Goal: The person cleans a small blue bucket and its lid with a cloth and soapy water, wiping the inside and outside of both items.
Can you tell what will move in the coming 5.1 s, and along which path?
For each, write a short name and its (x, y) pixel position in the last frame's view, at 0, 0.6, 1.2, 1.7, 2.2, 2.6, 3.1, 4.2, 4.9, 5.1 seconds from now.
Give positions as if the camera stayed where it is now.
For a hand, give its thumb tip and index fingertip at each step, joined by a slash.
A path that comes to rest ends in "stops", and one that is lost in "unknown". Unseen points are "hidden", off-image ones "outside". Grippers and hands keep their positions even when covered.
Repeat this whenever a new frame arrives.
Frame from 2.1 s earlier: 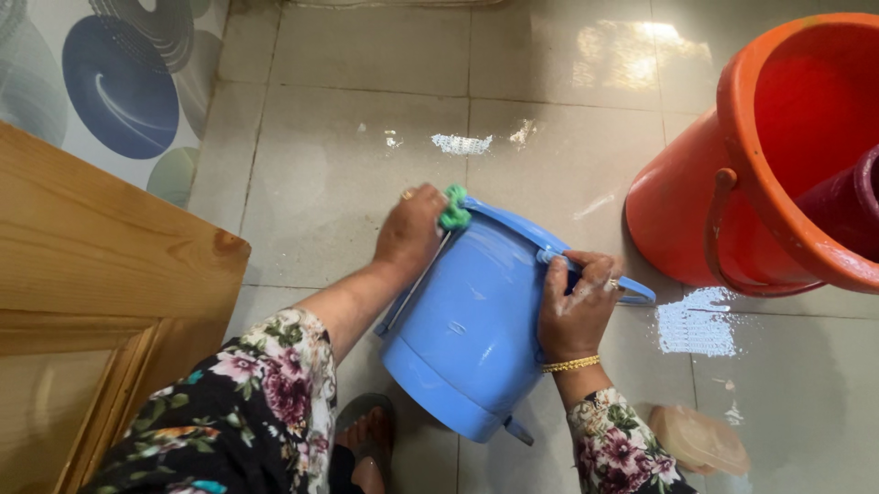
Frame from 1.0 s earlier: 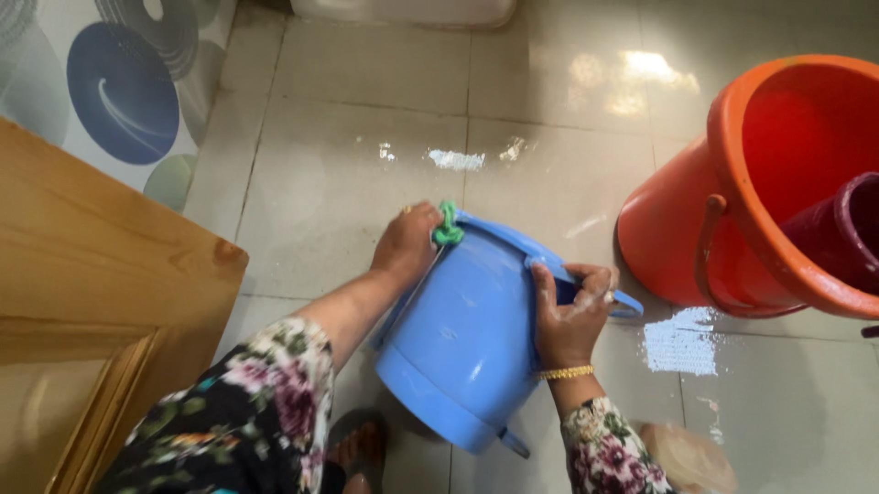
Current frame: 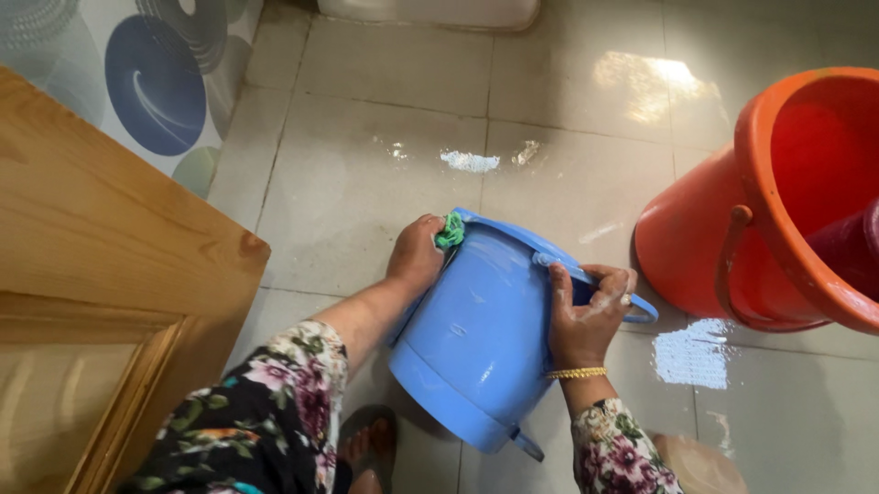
small blue bucket with hinged lid: (479, 332) (484, 333) (483, 332) (481, 323) (476, 316) (465, 305) (503, 305) (506, 264) (525, 248) (522, 243)
green scrubbing cloth: (450, 232) (468, 256) (519, 271) (533, 292) (539, 255) (587, 294) (571, 289) (416, 182) (439, 256) (517, 189)
left hand: (438, 241)/(450, 229) (482, 276)/(474, 247) (517, 306)/(534, 275) (520, 310)/(527, 278) (554, 214)/(549, 222) (622, 241)/(602, 259) (626, 242)/(598, 254) (377, 100)/(394, 156) (453, 172)/(444, 171) (438, 169)/(435, 182)
right hand: (554, 265)/(585, 272) (559, 267)/(584, 275) (574, 266)/(572, 269) (588, 265)/(582, 268) (606, 306)/(619, 307) (614, 322)/(592, 337) (630, 336)/(605, 360) (504, 364)/(519, 366) (451, 262)/(458, 222) (541, 188)/(531, 153)

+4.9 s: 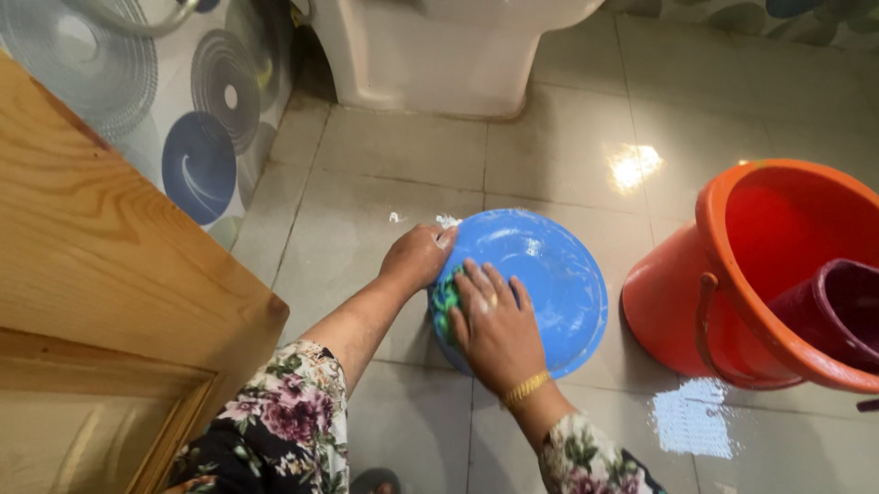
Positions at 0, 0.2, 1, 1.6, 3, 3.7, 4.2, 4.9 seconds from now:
small blue bucket with hinged lid: (519, 295) (516, 291) (514, 296) (517, 294) (530, 278) (527, 274) (532, 287) (535, 279)
green scrubbing cloth: (446, 302) (510, 244) (585, 263) (516, 220) (601, 242) (576, 208) (563, 233) (552, 194)
left hand: (455, 230)/(447, 229) (442, 228)/(438, 239) (460, 229)/(449, 250) (457, 234)/(453, 251) (464, 227)/(455, 248) (464, 227)/(456, 238) (473, 212)/(467, 233) (473, 212)/(470, 228)
right hand: (457, 306)/(462, 272) (531, 243)/(521, 214) (571, 275)/(585, 245) (481, 243)/(492, 215) (583, 249)/(607, 228) (556, 230)/(571, 197) (534, 253)/(545, 217) (528, 212)/(541, 198)

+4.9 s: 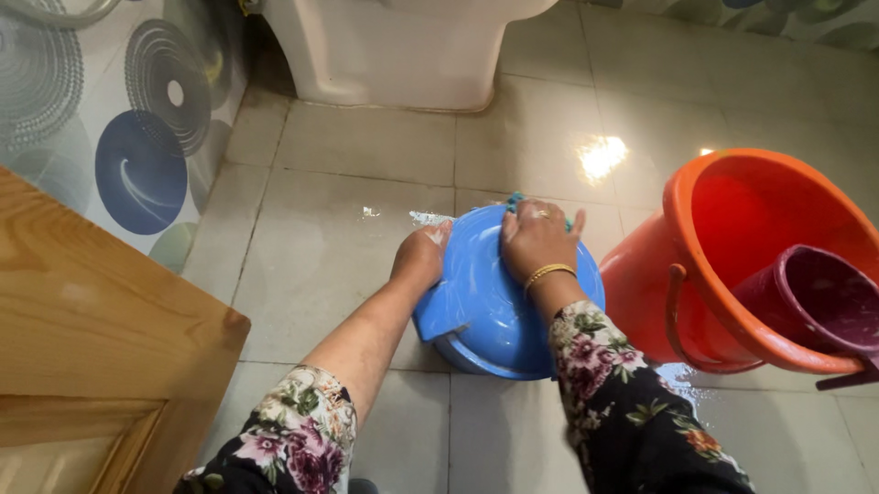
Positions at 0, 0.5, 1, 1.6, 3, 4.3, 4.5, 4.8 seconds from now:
small blue bucket with hinged lid: (510, 291) (502, 293) (508, 296) (505, 291) (504, 283) (523, 276) (521, 283) (520, 291)
green scrubbing cloth: (522, 206) (551, 227) (472, 286) (513, 338) (551, 224) (455, 228) (462, 211) (457, 231)
left hand: (444, 226)/(441, 240) (448, 224)/(438, 248) (447, 223)/(441, 240) (444, 220)/(439, 239) (445, 220)/(443, 239) (408, 205)/(440, 245) (403, 202)/(436, 250) (412, 207)/(448, 253)
right hand: (498, 225)/(511, 209) (534, 244)/(556, 228) (440, 317)/(454, 280) (477, 376)/(479, 331) (526, 233)/(551, 213) (450, 257)/(448, 239) (456, 230)/(462, 204) (452, 265)/(451, 242)

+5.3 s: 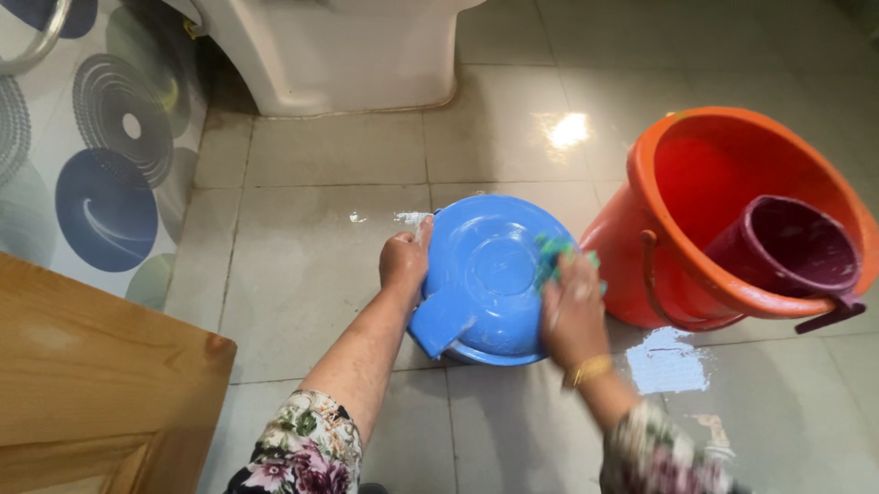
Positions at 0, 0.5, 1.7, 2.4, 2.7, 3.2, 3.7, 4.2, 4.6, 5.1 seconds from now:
small blue bucket with hinged lid: (497, 280) (492, 286) (465, 327) (473, 401) (466, 403) (464, 410) (463, 401) (463, 403) (458, 400) (459, 389)
green scrubbing cloth: (558, 261) (508, 208) (578, 321) (402, 413) (518, 325) (492, 318) (523, 330) (512, 311) (510, 304) (527, 340)
left hand: (432, 219)/(423, 258) (427, 228)/(425, 256) (434, 255)/(402, 244) (413, 336)/(403, 349) (431, 344)/(410, 360) (419, 368)/(406, 377) (410, 366)/(400, 374) (408, 368)/(398, 381) (474, 448)/(448, 451) (473, 428)/(448, 440)
right hand: (542, 288)/(555, 254) (498, 232)/(511, 203) (550, 316)/(548, 323) (416, 401)/(414, 402) (542, 321)/(521, 320) (498, 339)/(491, 319) (518, 362)/(505, 324) (510, 346)/(503, 311) (515, 312)/(520, 298) (511, 370)/(511, 325)

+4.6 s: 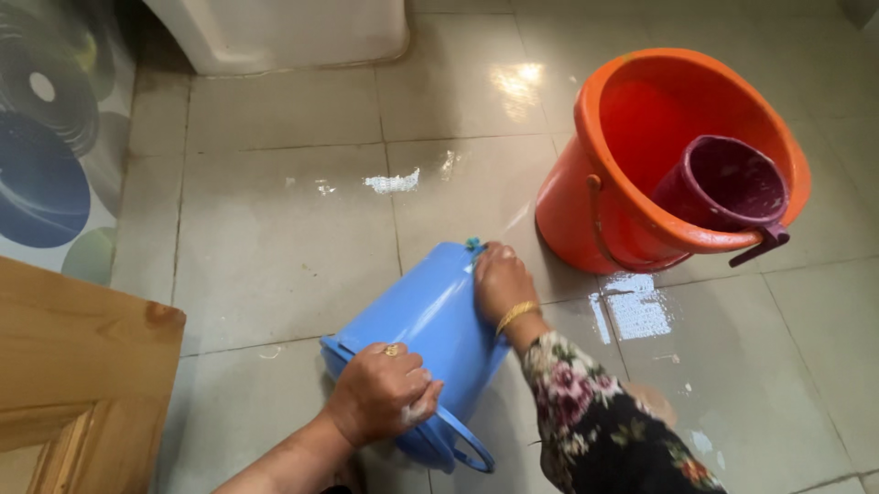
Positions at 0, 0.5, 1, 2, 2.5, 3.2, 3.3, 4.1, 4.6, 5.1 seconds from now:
green scrubbing cloth: (475, 251) (491, 284) (478, 256) (494, 262) (504, 259) (499, 244) (493, 248) (526, 292) (512, 264) (530, 298)
left hand: (441, 386)/(415, 391) (439, 369)/(415, 382) (437, 369)/(413, 384) (445, 371)/(420, 383) (435, 370)/(413, 383) (438, 372)/(415, 387) (441, 373)/(417, 388) (443, 390)/(417, 402) (446, 387)/(420, 397) (445, 380)/(418, 393)
right hand: (480, 259)/(485, 246) (477, 313)/(475, 270) (499, 283)/(487, 260) (503, 282)/(504, 276) (506, 281)/(506, 278) (498, 265)/(500, 261) (493, 266)/(494, 262) (524, 258)/(525, 260) (497, 264)/(498, 259) (496, 289)/(492, 282)

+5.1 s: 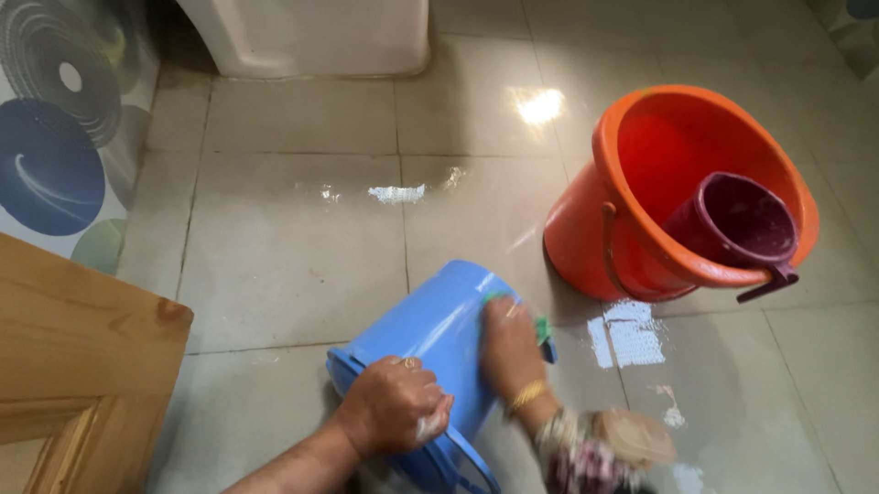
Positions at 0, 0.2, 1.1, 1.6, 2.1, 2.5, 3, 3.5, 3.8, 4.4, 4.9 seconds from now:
small blue bucket with hinged lid: (431, 364) (427, 362) (428, 363) (425, 366) (377, 393) (410, 366) (420, 345) (401, 341) (361, 363) (342, 350) (346, 349)
green scrubbing cloth: (529, 322) (530, 318) (532, 328) (502, 294) (551, 370) (533, 356) (562, 344) (461, 321) (438, 354) (435, 332) (433, 342)
left hand: (445, 399)/(418, 410) (447, 397)/(421, 407) (441, 392)/(416, 404) (443, 403)/(417, 415) (460, 316)/(431, 336) (496, 247)/(477, 262) (384, 285)/(387, 264) (474, 358)/(493, 305) (436, 437)/(469, 359) (417, 454)/(457, 387) (425, 444)/(461, 380)
right hand: (497, 312)/(493, 305) (496, 309)/(495, 302) (496, 316)/(492, 309) (460, 294)/(463, 289) (578, 359)/(573, 344) (565, 339)/(559, 335) (592, 330)/(581, 328) (450, 351)/(448, 323) (430, 378)/(426, 358) (430, 367)/(424, 347) (424, 363)/(419, 351)

